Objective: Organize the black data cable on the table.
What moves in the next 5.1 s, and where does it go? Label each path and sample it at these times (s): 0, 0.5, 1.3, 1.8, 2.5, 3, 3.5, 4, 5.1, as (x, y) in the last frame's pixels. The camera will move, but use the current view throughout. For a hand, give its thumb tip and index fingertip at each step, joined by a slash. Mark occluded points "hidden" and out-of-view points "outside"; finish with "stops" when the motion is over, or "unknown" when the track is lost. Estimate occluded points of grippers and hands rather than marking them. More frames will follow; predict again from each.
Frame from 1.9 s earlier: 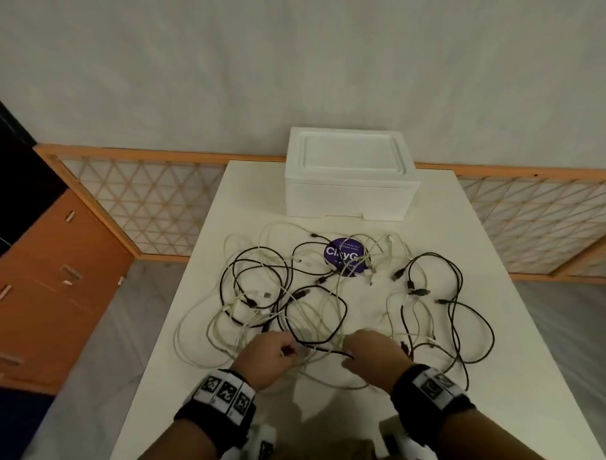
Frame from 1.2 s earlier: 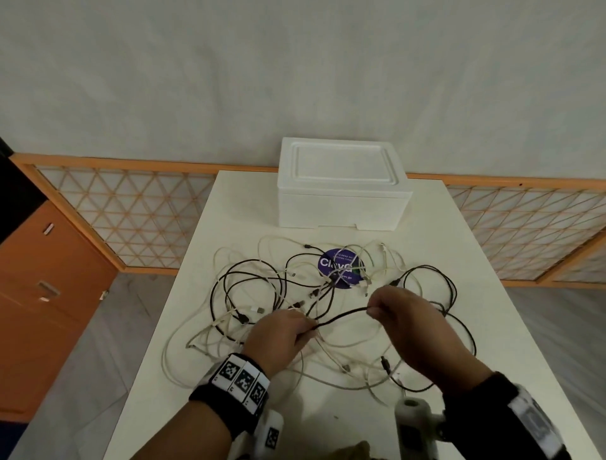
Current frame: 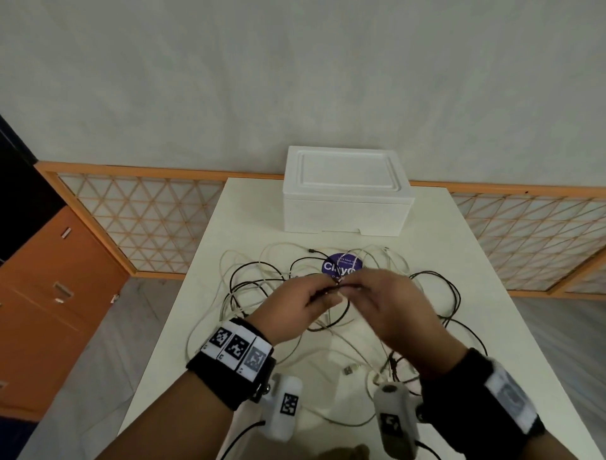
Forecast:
thick black data cable: (336, 287) (324, 303) (337, 304) (385, 245) (318, 314) (293, 313) (274, 353) (298, 350) (300, 370)
left hand: (338, 297)/(338, 303) (336, 302)/(337, 306) (334, 305)/(330, 306) (288, 307)/(286, 311) (314, 289)/(294, 248) (169, 260)/(179, 260) (283, 285)/(293, 284) (278, 280)/(296, 278) (272, 278)/(283, 283)
right hand: (340, 287)/(335, 281) (328, 313)/(315, 278) (332, 315)/(326, 302) (480, 223)/(461, 229) (318, 303)/(304, 292) (381, 335)/(391, 340) (296, 356)/(272, 328) (283, 318)/(274, 331) (347, 310)/(347, 313)

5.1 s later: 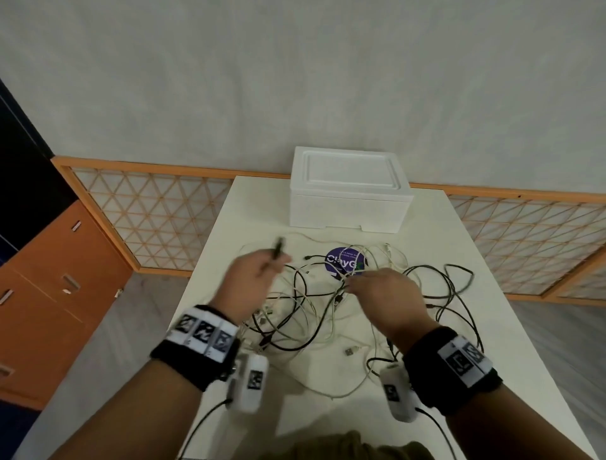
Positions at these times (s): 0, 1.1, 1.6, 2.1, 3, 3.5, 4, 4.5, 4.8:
thick black data cable: (308, 340) (320, 325) (296, 242) (341, 163) (441, 241) (333, 284) (368, 357) (355, 377) (356, 378)
thin black USB cable: (447, 286) (447, 286) (447, 286) (447, 286) (447, 286) (447, 286) (447, 286) (447, 286) (402, 332)
left hand: (284, 256)/(293, 262) (333, 268)/(342, 260) (186, 226)/(188, 240) (267, 240)/(269, 254) (316, 262)/(320, 270) (282, 245)/(309, 259) (224, 347)/(224, 356) (273, 320)/(283, 319) (281, 304)/(293, 304)
right hand: (350, 288)/(350, 292) (331, 269)/(344, 271) (411, 278)/(410, 291) (390, 268)/(388, 277) (580, 241)/(571, 237) (355, 298)/(362, 310) (481, 324)/(515, 345) (402, 291)/(387, 278) (396, 288)/(389, 286)

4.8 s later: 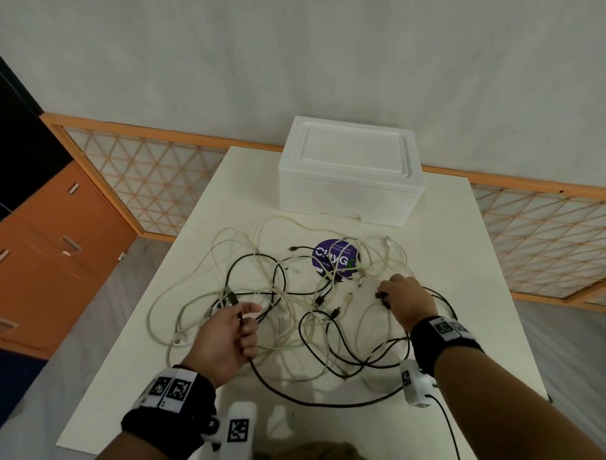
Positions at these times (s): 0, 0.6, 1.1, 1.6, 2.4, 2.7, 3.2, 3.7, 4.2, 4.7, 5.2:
thick black data cable: (317, 405) (327, 396) (324, 401) (327, 403) (336, 348) (345, 355) (311, 289) (302, 307) (325, 296) (293, 212) (308, 258)
thin black USB cable: (383, 351) (397, 365) (397, 368) (402, 374) hidden hidden hidden outside hidden (364, 334) hidden
left hand: (244, 309)/(257, 310) (293, 303)/(308, 305) (283, 309)/(298, 309) (283, 309)/(297, 310) (327, 282)/(345, 277) (328, 283)/(352, 278) (323, 283)/(351, 286) (195, 256)/(209, 281) (335, 308)/(338, 315) (229, 184)/(246, 194) (324, 255)/(321, 263)
right hand: (388, 295)/(382, 290) (392, 306)/(379, 303) (404, 298)/(397, 294) (398, 311)/(382, 304) (336, 285)/(337, 288) (332, 288)/(354, 282) (321, 304)/(319, 322) (367, 314)/(378, 320) (336, 297)/(347, 300) (376, 346)/(383, 309) (370, 278)/(369, 287)

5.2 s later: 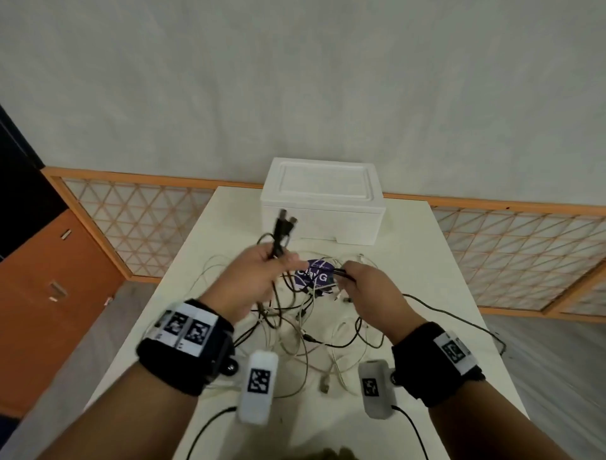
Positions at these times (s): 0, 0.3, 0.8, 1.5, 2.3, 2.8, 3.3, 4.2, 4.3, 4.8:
thick black data cable: (284, 261) (302, 272) (288, 173) (329, 205) (308, 279) (322, 308) (301, 411) (277, 326) (279, 338) (280, 359)
thin black USB cable: (317, 271) (321, 267) (318, 212) (343, 222) (310, 282) (322, 310) (316, 424) hidden hidden hidden
short black USB cable: (341, 345) (341, 345) (341, 345) (341, 345) (341, 345) (341, 345) (341, 345) (272, 327) (284, 312) (283, 303)
left hand: (295, 254)/(293, 261) (310, 238)/(310, 254) (210, 65)/(215, 106) (317, 181)/(310, 204) (297, 223)/(287, 259) (157, 262)/(162, 288) (223, 378)/(223, 373) (272, 272)/(267, 284) (245, 266)/(238, 286) (194, 276)/(178, 306)
right hand: (337, 276)/(337, 284) (315, 273)/(320, 284) (353, 323)/(356, 336) (370, 240)/(371, 245) (309, 294)/(315, 277) (470, 283)/(501, 324) (408, 333)/(403, 320) (290, 345)/(296, 338) (316, 323)/(324, 328) (367, 281)/(366, 283)

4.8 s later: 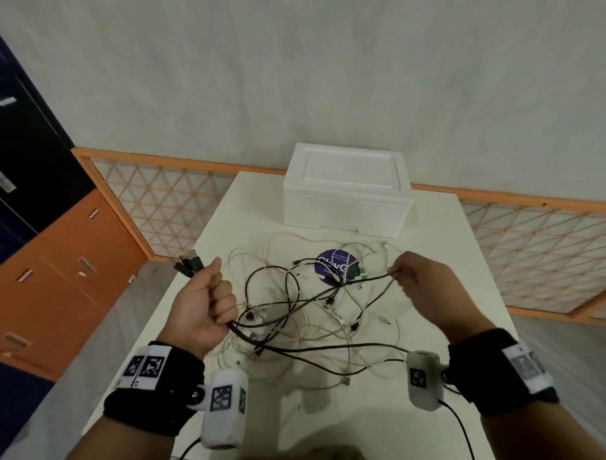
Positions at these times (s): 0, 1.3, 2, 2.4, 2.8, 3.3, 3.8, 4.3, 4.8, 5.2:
thick black data cable: (303, 349) (320, 326) (303, 399) (282, 390) (278, 336) (273, 312) (264, 324) (248, 317) (280, 380) (280, 363)
short black USB cable: (317, 296) (331, 333) (318, 398) hidden hidden hidden hidden hidden hidden hidden
white USB cable: (346, 377) (346, 377) (346, 377) (338, 361) (280, 284) (253, 277) (269, 282) (235, 315) (268, 384) (280, 355)
left hand: (220, 261)/(204, 290) (260, 254)/(267, 282) (227, 338)/(236, 343) (233, 322)/(243, 316) (276, 281)/(286, 271) (246, 247)/(253, 253) (152, 259)/(153, 272) (234, 255)/(234, 280) (224, 308)/(224, 323) (244, 291)/(238, 306)
right hand: (395, 275)/(393, 277) (346, 336)/(375, 347) (390, 384)/(380, 384) (347, 363)/(343, 363) (294, 274)/(286, 267) (278, 287)/(285, 297) (388, 266)/(392, 276) (248, 341)/(250, 343) (335, 333)/(354, 354) (335, 293)/(325, 296)

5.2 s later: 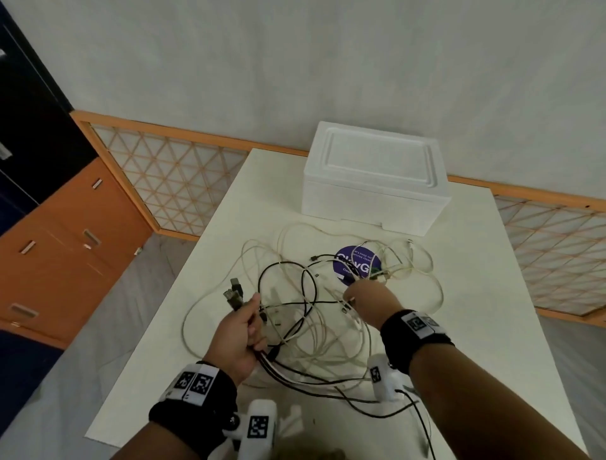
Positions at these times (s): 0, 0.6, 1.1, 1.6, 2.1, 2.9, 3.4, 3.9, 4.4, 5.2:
thick black data cable: (298, 382) (311, 370) (314, 341) (285, 336) (286, 363) (277, 360) (275, 340) (259, 348) (281, 389) (280, 383)
white USB cable: (303, 384) (335, 373) hidden hidden hidden hidden hidden hidden hidden hidden
looped black USB cable: (294, 296) (313, 297) (317, 306) (293, 295) (304, 286) (311, 269) (290, 311) (292, 283) (319, 313) (298, 292)
left hand: (259, 296)/(253, 315) (267, 278)/(271, 299) (328, 285)/(330, 280) (249, 244)/(257, 261) (312, 276)/(313, 260) (295, 270)/(294, 263) (262, 228)/(257, 257) (179, 234)/(168, 258) (300, 289)/(293, 305) (247, 271)/(233, 288)
right hand: (356, 299)/(344, 301) (366, 239)/(358, 236) (300, 275)/(304, 266) (321, 299)/(325, 302) (305, 236)/(293, 236) (327, 276)/(326, 278) (270, 319)/(274, 301) (377, 299)/(385, 299) (338, 327)/(349, 315) (337, 316)/(333, 311)

